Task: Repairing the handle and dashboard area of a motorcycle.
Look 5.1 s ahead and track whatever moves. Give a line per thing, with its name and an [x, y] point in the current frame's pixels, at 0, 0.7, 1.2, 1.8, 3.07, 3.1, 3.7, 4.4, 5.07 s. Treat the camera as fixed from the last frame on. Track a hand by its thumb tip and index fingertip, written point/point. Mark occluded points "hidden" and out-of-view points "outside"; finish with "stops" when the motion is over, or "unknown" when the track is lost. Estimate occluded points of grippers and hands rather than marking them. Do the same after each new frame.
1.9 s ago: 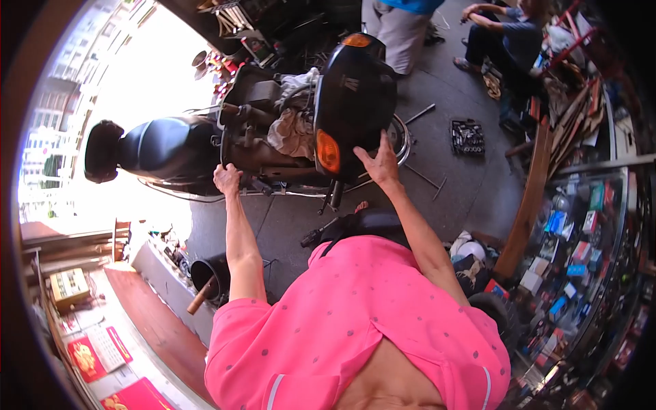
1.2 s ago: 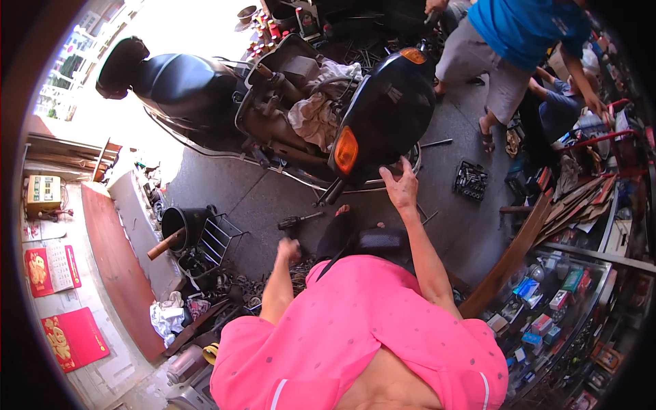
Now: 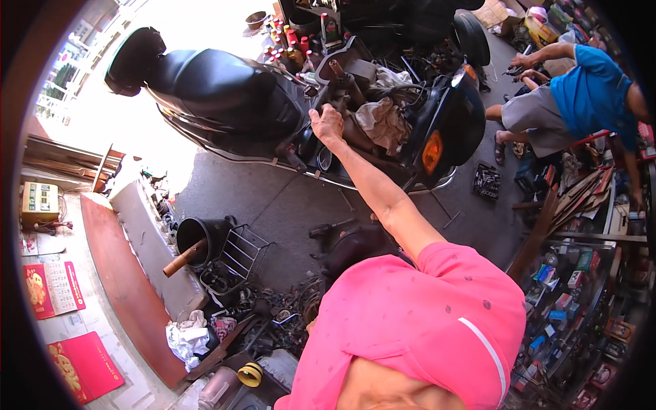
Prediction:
left hand: [323, 319]/[322, 323] [309, 264]/[314, 266] [322, 277]/[320, 281] stops
right hand: [317, 109]/[328, 109] [311, 111]/[315, 124] [310, 114]/[315, 123] [324, 141]/[330, 143] [318, 137]/[322, 139] stops

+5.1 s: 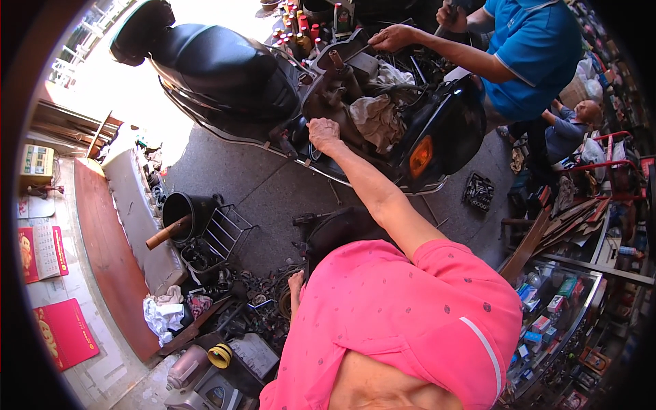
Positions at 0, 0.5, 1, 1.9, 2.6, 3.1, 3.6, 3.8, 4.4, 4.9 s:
right hand: [308, 125]/[313, 128] [308, 125]/[313, 128] [318, 149]/[325, 144] [353, 199]/[360, 199] [355, 202]/[362, 203] [356, 201]/[363, 201] [355, 198]/[362, 199] [355, 198]/[361, 198] [351, 196]/[358, 197] [350, 195]/[358, 196]

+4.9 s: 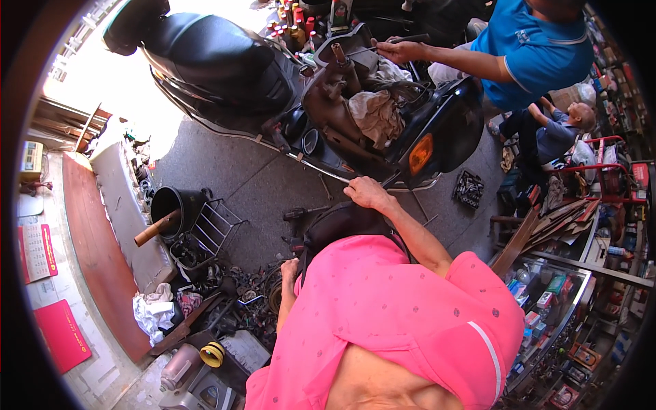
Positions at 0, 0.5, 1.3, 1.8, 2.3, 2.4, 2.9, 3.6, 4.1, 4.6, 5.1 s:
right hand: [348, 191]/[355, 191] [348, 189]/[354, 190] [303, 124]/[312, 116] [307, 116]/[314, 121] [307, 116]/[315, 119] [308, 116]/[315, 120] [320, 158]/[327, 155] [298, 105]/[308, 109] [302, 101]/[312, 103] [299, 98]/[314, 104] [295, 101]/[312, 107]

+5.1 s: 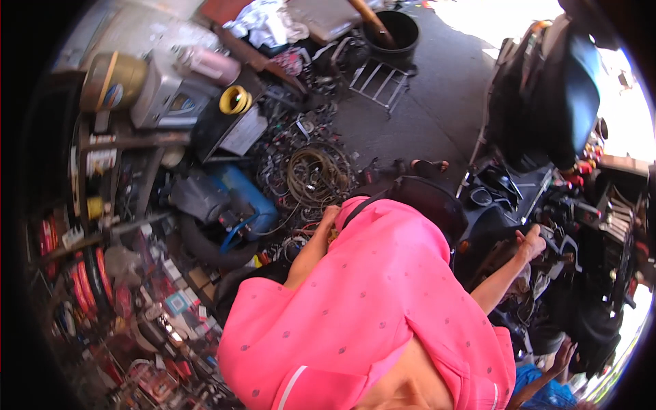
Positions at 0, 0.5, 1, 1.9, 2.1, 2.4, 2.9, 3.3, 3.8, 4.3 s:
dark plastic scooter dashboard panel: [548, 225] [546, 242] [551, 239] [549, 244] stops
left hand: [345, 209]/[341, 213] [382, 131]/[378, 134] [444, 97]/[440, 100] [495, 78]/[491, 78] [487, 89]/[483, 86] [484, 84]/[481, 83] [473, 77]/[470, 76] [478, 82]/[475, 79] stops
right hand: [538, 222]/[529, 233] [530, 231]/[519, 238] stops

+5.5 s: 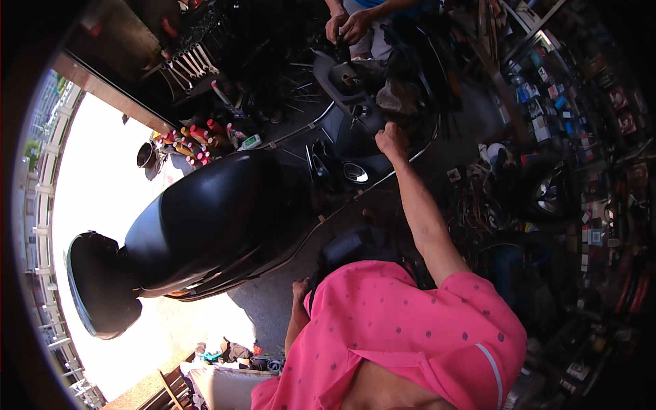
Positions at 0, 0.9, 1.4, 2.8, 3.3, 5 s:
left hand: [309, 278]/[307, 279] [308, 278]/[306, 280] [308, 279]/[306, 282] [308, 279]/[306, 282] [308, 279]/[306, 280] [282, 240]/[278, 238]

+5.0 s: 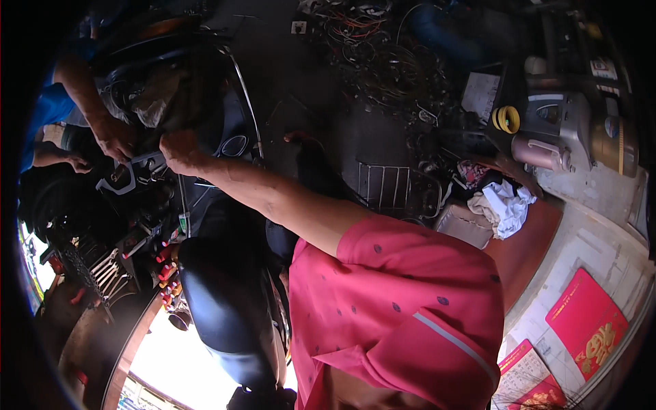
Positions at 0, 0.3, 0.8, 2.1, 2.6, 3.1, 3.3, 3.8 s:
left hand: [267, 258]/[265, 258] [218, 234]/[212, 231] [134, 206]/[123, 200] [305, 276]/[307, 277] [337, 257]/[333, 261] [300, 238]/[301, 242] [301, 232]/[306, 238] [314, 230]/[319, 235]
right hand: [173, 154]/[172, 152] [172, 154]/[172, 150] [175, 155]/[174, 154] [176, 144]/[177, 139] stops

